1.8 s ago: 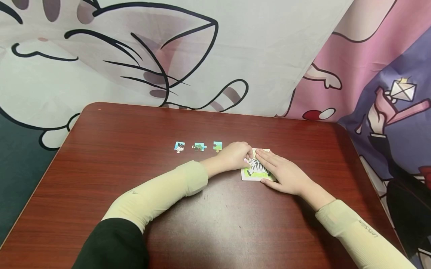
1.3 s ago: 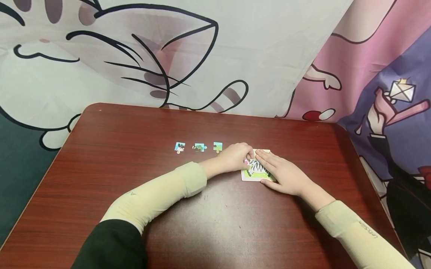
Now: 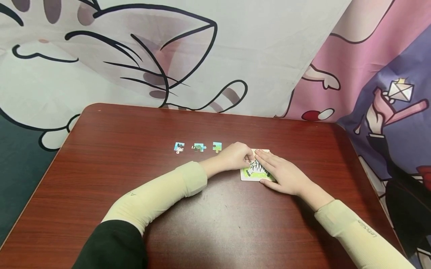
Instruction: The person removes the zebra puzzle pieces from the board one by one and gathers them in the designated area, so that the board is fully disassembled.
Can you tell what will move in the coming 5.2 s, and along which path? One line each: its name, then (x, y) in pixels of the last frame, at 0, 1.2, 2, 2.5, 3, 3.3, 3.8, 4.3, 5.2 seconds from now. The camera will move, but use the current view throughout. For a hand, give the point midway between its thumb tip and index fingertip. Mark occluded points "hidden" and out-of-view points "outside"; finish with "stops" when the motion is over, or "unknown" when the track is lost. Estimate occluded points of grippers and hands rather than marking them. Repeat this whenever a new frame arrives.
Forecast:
pink and white zebra muzzle puzzle piece: (249, 161) (240, 163) (206, 167) (187, 166) (180, 165) (178, 164) stops
left hand: (250, 164) (241, 166) (206, 169) (185, 169) (178, 167) (176, 165) (176, 162) (175, 161) (177, 156)

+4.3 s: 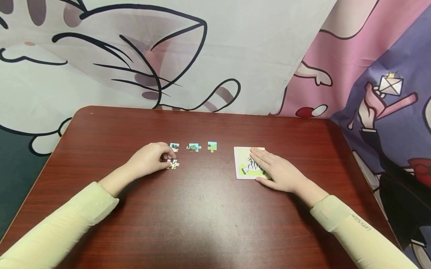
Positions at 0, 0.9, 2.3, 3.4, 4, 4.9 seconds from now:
left hand: (170, 162) (172, 157) (232, 152) (248, 155) (250, 159) (250, 162)

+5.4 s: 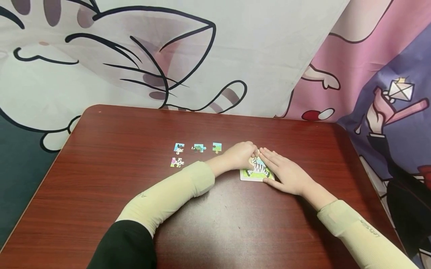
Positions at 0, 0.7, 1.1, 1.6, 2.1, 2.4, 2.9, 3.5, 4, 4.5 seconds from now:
striped zebra body puzzle piece: (258, 164) (258, 163) (259, 165) (260, 165) (249, 164) (238, 163) (219, 162) (202, 164) (197, 163) (196, 163)
left hand: (256, 164) (257, 161) (259, 157) (261, 157) (250, 156) (239, 155) (220, 155) (201, 158) (196, 157) (196, 157)

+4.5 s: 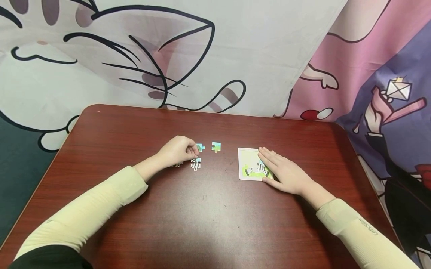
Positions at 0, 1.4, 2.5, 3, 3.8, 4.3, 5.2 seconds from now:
left hand: (195, 156) (206, 150) (249, 157) (256, 159) (260, 162) stops

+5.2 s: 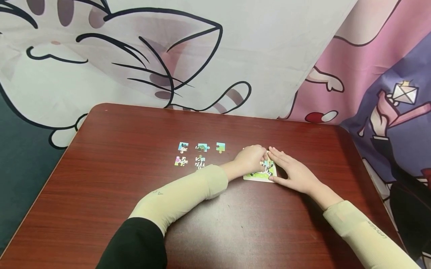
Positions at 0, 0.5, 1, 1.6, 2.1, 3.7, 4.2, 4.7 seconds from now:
blue and green zebra tail puzzle piece: (268, 164) (270, 164) (271, 164) (253, 162) (236, 164) (221, 164) (219, 162) (219, 162)
left hand: (265, 165) (269, 163) (269, 160) (252, 158) (233, 160) (218, 159) (228, 159) (248, 165)

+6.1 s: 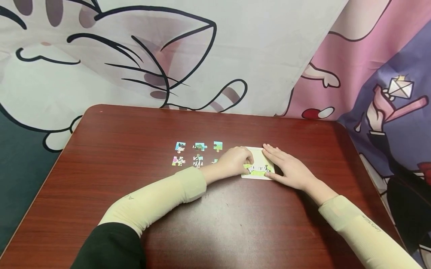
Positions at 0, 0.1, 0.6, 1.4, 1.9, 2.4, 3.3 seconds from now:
green zebra leg puzzle piece: (249, 169) (248, 169) (249, 169) (249, 168) (249, 166) (250, 170) (223, 169)
left hand: (251, 169) (251, 169) (250, 169) (251, 169) (251, 167) (253, 164) (225, 161)

